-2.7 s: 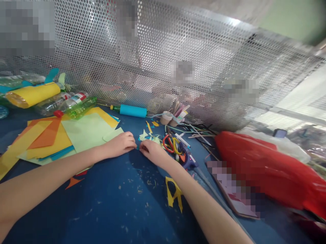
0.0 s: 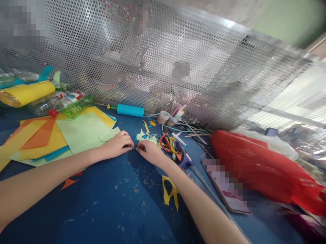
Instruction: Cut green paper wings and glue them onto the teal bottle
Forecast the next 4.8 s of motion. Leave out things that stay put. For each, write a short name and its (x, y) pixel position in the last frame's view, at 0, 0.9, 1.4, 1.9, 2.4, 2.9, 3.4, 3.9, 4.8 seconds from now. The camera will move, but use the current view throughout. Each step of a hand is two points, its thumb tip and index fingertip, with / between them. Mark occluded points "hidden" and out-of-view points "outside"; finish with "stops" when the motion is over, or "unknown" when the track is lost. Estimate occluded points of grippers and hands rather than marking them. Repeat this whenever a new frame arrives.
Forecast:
small teal paper strip: (135, 146) (136, 145) (136, 147) (135, 147) (135, 146) (136, 144) (136, 134) stops
left hand: (133, 148)/(133, 149) (134, 148)/(133, 150) (133, 147)/(133, 150) (133, 147)/(133, 149) (134, 146)/(132, 148) (128, 146)/(135, 148) (134, 132)/(135, 130) stops
right hand: (138, 149)/(138, 150) (139, 149)/(138, 150) (140, 149)/(138, 150) (139, 149)/(138, 149) (138, 147)/(137, 148) (136, 143)/(135, 147) (138, 136)/(137, 139) (137, 136)/(136, 137) (135, 139)/(134, 138)

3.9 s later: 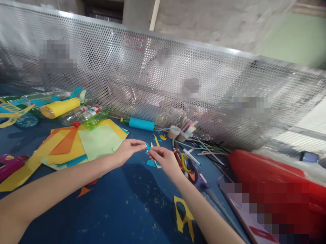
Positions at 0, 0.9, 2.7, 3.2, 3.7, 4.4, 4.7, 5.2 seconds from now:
small teal paper strip: (148, 147) (148, 150) hidden hidden (166, 146) (142, 137) stops
dark blue hot glue gun: (201, 180) (201, 180) hidden hidden hidden (165, 142) (160, 143) (159, 144)
right hand: (149, 150)/(148, 151) (147, 153)/(146, 151) (151, 153)/(148, 156) (147, 159)/(145, 162) unknown

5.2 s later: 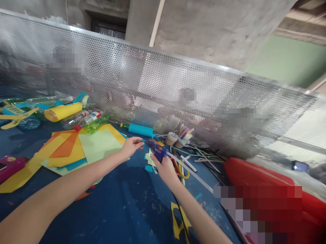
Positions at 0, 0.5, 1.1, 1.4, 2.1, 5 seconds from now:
dark blue hot glue gun: (157, 150) (157, 150) (157, 150) (157, 150) (156, 150) (174, 157)
right hand: (152, 154)/(151, 154) (152, 154)/(151, 152) (153, 154)/(153, 152) (152, 154)/(153, 153) (152, 155)/(152, 153) (173, 156)/(181, 160)

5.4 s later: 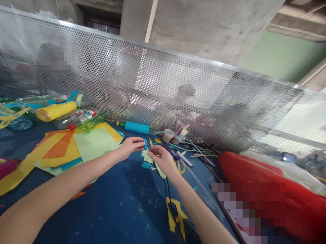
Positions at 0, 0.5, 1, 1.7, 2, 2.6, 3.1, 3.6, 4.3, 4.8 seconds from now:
small teal paper strip: (146, 144) (148, 147) (149, 147) (147, 148) (147, 148) (146, 151) (145, 151) (145, 153) (146, 154) (151, 149)
left hand: (146, 143)/(145, 141) (150, 148)/(148, 145) (150, 147)/(148, 145) (148, 149)/(147, 147) (148, 147)/(147, 147) (148, 151)/(148, 149) (145, 150)/(146, 147) (146, 149)/(145, 150) (145, 155)/(145, 154) (144, 149)/(145, 148)
right hand: (148, 153)/(150, 149) (147, 153)/(149, 152) (148, 153)/(149, 153) (147, 153)/(148, 154) (147, 153)/(147, 154) (147, 154)/(146, 155) (147, 155)/(146, 156) (148, 155)/(146, 155) (146, 156)/(145, 157) (154, 150)/(153, 150)

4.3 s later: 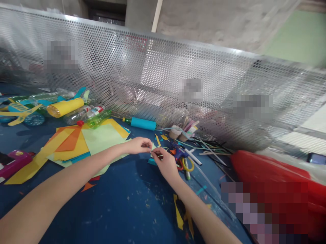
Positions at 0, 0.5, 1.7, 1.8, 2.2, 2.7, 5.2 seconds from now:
small teal paper strip: (152, 150) (158, 146) (156, 150) (156, 150) (155, 146) (154, 149) (150, 175)
light green paper wing: hidden hidden (137, 149) (143, 153) (143, 161) stops
left hand: (152, 151)/(151, 151) (151, 145)/(151, 144) (143, 141)/(141, 140) (150, 143)/(147, 143) (146, 152)/(146, 149) (145, 153)/(146, 151) (172, 159)/(171, 159)
right hand: (153, 153)/(152, 153) (161, 146)/(160, 147) (159, 150)/(158, 150) (159, 149)/(159, 149) (157, 150)/(157, 148) (155, 152)/(156, 152) unknown

